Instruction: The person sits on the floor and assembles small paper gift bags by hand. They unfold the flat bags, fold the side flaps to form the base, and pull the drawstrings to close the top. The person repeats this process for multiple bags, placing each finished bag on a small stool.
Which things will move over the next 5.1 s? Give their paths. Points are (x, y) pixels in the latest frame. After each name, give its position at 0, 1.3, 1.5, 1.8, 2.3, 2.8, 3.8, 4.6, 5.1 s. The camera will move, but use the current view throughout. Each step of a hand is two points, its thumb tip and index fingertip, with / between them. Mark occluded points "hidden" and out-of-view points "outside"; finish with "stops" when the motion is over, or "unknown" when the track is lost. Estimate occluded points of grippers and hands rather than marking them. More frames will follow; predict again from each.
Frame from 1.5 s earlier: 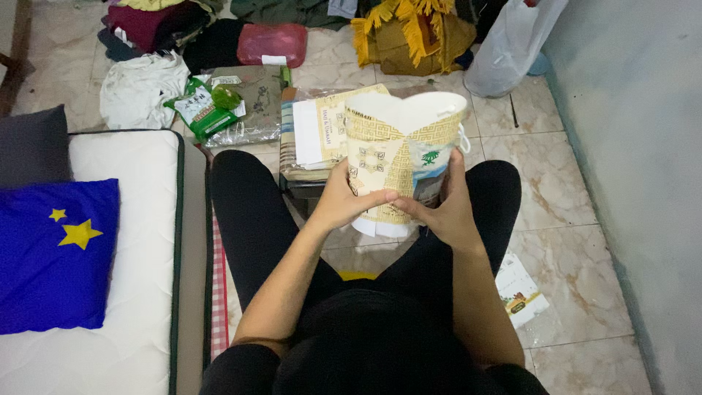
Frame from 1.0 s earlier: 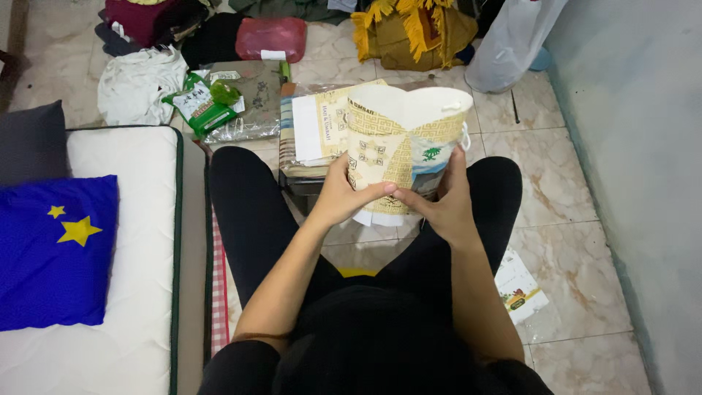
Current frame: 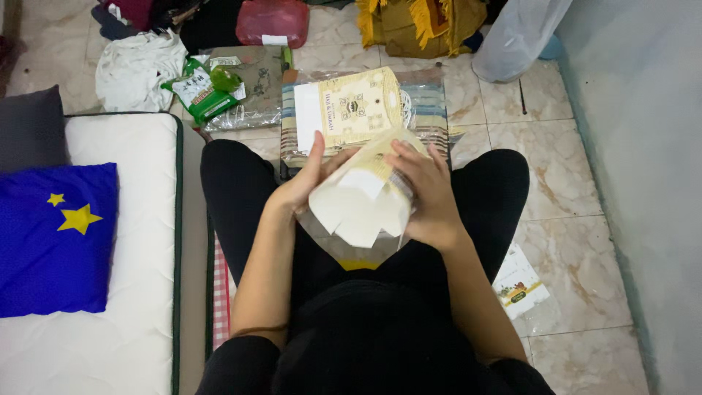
cream patterned paper gift bag with white cord handle: (365, 189) (393, 146) (396, 149) (392, 147) (368, 124) (413, 134) (387, 154) (388, 158) (382, 136)
left hand: (319, 134)/(364, 150) (383, 206)/(360, 122) (384, 208)/(366, 126) (384, 204)/(364, 124) (386, 169)/(321, 112) (388, 187)/(376, 163) (377, 202)/(351, 127) (381, 199)/(360, 124) (384, 185)/(337, 114)
right hand: (379, 212)/(390, 159) (383, 195)/(401, 172) (386, 189)/(398, 163) (385, 188)/(393, 168) (363, 200)/(423, 164) (386, 175)/(493, 129) (373, 203)/(396, 182) (375, 194)/(387, 177) (374, 198)/(418, 167)

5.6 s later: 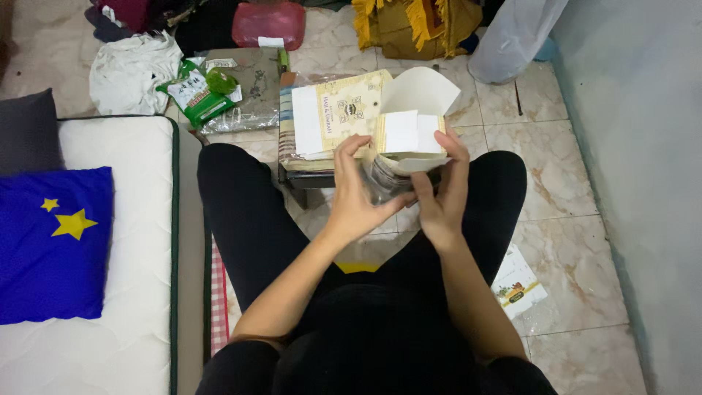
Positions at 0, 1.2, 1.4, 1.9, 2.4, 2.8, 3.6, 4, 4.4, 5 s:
cream patterned paper gift bag with white cord handle: (408, 140) (387, 167) (387, 168) (376, 165) (375, 167) (389, 149) (402, 174) (389, 182) (396, 191) (388, 156)
left hand: (409, 200)/(360, 137) (383, 175)/(367, 133) (382, 170)/(368, 133) (364, 162)/(358, 131) (360, 165)/(353, 130) (391, 192)/(358, 128) (387, 210)/(362, 132) (387, 219)/(378, 151) (392, 226)/(387, 160) (396, 193)/(363, 129)
right hand: (412, 171)/(438, 137) (411, 169)/(419, 160) (409, 167)/(418, 160) (389, 182)/(392, 167) (389, 180)/(388, 169) (409, 169)/(443, 135) (409, 206)/(449, 141) (430, 192)/(428, 152) (424, 172)/(426, 151) (422, 166)/(432, 126)

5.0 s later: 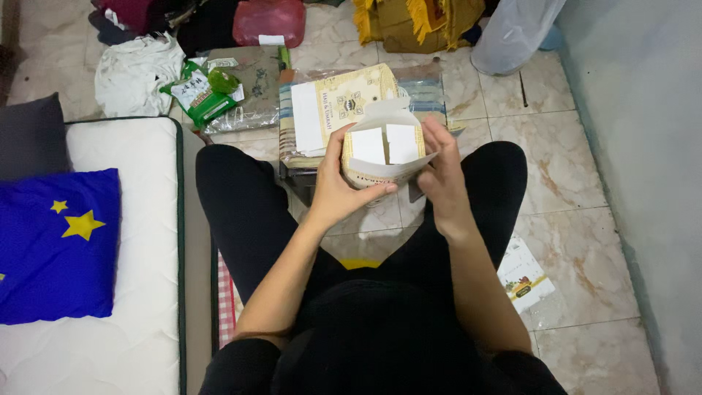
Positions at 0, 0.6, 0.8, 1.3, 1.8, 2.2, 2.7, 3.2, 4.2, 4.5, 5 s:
cream patterned paper gift bag with white cord handle: (385, 151) (388, 168) (388, 170) (386, 177) (375, 147) (400, 148) (392, 176) (393, 178) (389, 170) (370, 149) (403, 166)
left hand: (395, 189)/(360, 125) (383, 166)/(370, 139) (379, 165)/(371, 141) (365, 167)/(367, 145) (349, 154)/(348, 126) (378, 169)/(364, 134) (385, 186)/(372, 141) (387, 178)/(371, 154) (390, 196)/(372, 166) (388, 180)/(372, 174) (402, 211)/(377, 133)
right hand: (419, 160)/(430, 119) (412, 157)/(425, 130) (409, 163)/(421, 132) (405, 163)/(429, 132) (358, 196)/(387, 146) (390, 184)/(421, 132) (410, 184)/(418, 160) (404, 177)/(416, 157) (379, 196)/(394, 157) (395, 172)/(435, 131) (402, 176)/(431, 120)

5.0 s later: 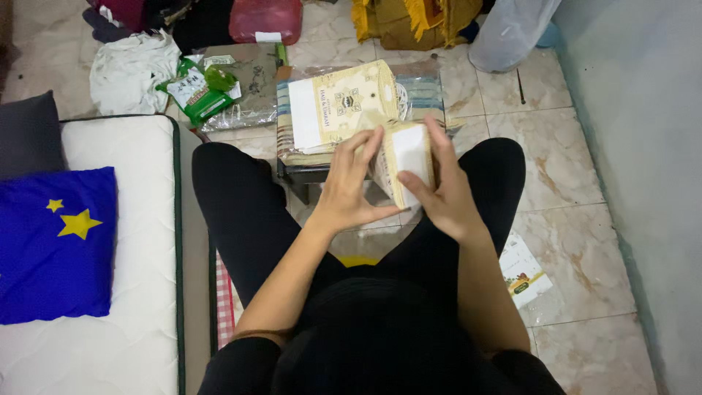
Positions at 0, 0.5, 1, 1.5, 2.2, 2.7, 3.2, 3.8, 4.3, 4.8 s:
cream patterned paper gift bag with white cord handle: (403, 165) (388, 176) (383, 176) (382, 179) (383, 179) (380, 158) (378, 164) (382, 165) (385, 166) (376, 134)
left hand: (401, 210)/(376, 131) (400, 215)/(380, 143) (399, 215)/(381, 144) (400, 219)/(387, 149) (401, 215)/(390, 149) (407, 202)/(361, 120) (378, 172)/(345, 113) (383, 173)/(355, 123) (386, 174)/(355, 123) (368, 156)/(341, 120)
right hand: (401, 175)/(430, 118) (400, 169)/(407, 128) (401, 164)/(394, 135) (397, 169)/(398, 156) (394, 164)/(391, 134) (403, 159)/(400, 132) (391, 168)/(398, 143) (394, 165)/(400, 150) (393, 165)/(402, 152) (367, 184)/(371, 159)

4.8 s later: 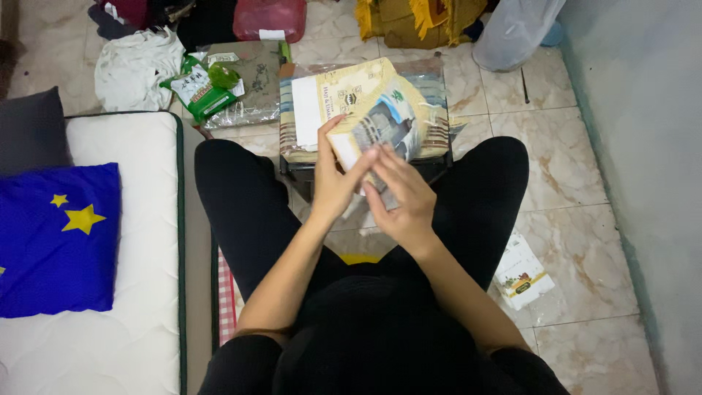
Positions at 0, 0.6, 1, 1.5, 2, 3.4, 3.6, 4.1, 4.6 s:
cream patterned paper gift bag with white cord handle: (378, 132) (404, 136) (395, 142) (372, 133) (383, 137) (395, 150) (397, 146) (401, 157) (409, 162)
left hand: (370, 154)/(344, 119) (371, 186)/(351, 131) (383, 173)/(362, 126) (370, 160)/(343, 136) (387, 184)/(345, 138) (390, 175)/(353, 127) (389, 174)/(353, 128) (392, 181)/(363, 127) (396, 185)/(374, 133)
right hand: (368, 181)/(373, 157) (393, 174)/(461, 129) (406, 169)/(475, 127) (395, 175)/(425, 156) (432, 143)/(431, 129) (383, 169)/(402, 131) (384, 168)/(402, 131) (384, 172)/(388, 148) (376, 170)/(382, 157)

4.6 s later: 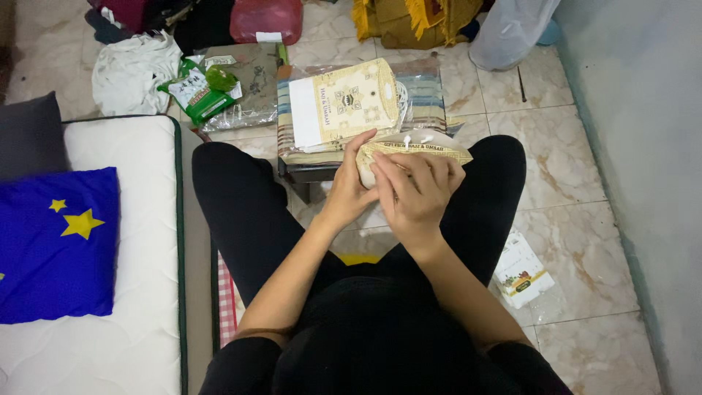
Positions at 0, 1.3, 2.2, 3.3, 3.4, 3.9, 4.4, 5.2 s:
cream patterned paper gift bag with white cord handle: (406, 160) (376, 150) (358, 145) (394, 163) (393, 174) (385, 148) (389, 156) (394, 167)
left hand: (393, 184)/(370, 131) (373, 175)/(342, 125) (365, 165)/(345, 152) (381, 191)/(346, 136) (381, 203)/(369, 143) (381, 183)/(364, 141) (384, 187)/(358, 136) (383, 186)/(367, 140)
right hand: (373, 168)/(378, 156) (384, 165)/(411, 151) (393, 163)/(393, 154) (426, 144)/(429, 136) (424, 149)/(427, 139) (376, 185)/(391, 150) (366, 179)/(384, 140) (366, 181)/(372, 156)

